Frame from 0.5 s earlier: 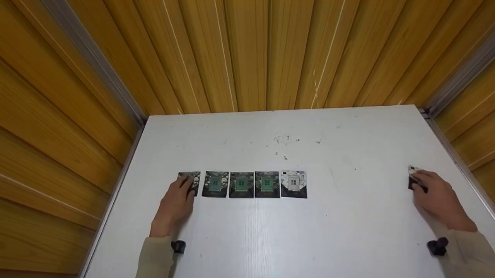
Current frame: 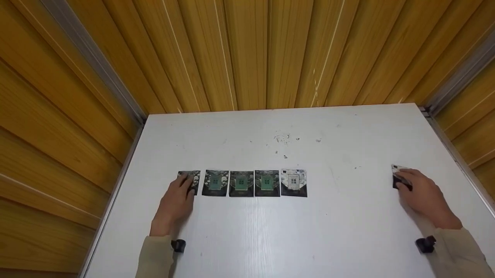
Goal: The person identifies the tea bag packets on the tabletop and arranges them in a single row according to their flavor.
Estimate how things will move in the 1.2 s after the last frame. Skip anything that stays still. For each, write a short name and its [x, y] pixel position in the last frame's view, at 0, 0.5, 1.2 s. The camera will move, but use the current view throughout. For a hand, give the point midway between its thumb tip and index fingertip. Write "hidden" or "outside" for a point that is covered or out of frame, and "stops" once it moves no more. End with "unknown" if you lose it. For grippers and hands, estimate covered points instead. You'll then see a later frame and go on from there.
white and black tea bag packet: [402, 177] [379, 175] [349, 175]
right hand: [400, 181] [379, 179] [349, 179]

